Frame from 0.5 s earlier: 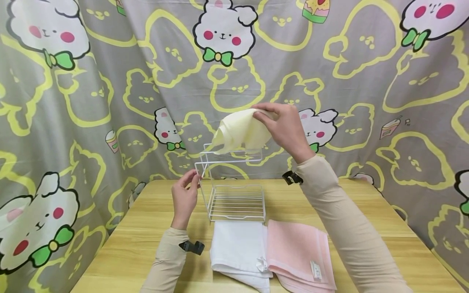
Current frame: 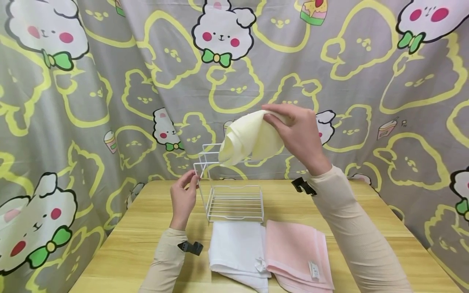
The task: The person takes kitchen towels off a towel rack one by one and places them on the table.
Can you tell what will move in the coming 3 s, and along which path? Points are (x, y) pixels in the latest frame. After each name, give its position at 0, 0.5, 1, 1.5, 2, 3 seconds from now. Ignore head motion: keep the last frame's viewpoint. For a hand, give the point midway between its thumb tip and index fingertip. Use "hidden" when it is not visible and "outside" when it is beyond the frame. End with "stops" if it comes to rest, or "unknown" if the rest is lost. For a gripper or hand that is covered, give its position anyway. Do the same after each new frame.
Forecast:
pale yellow towel: (253, 138) (269, 148) (284, 162) (292, 181) (290, 198) (291, 206)
right hand: (263, 111) (281, 116) (301, 128) (306, 150) (297, 168) (295, 176)

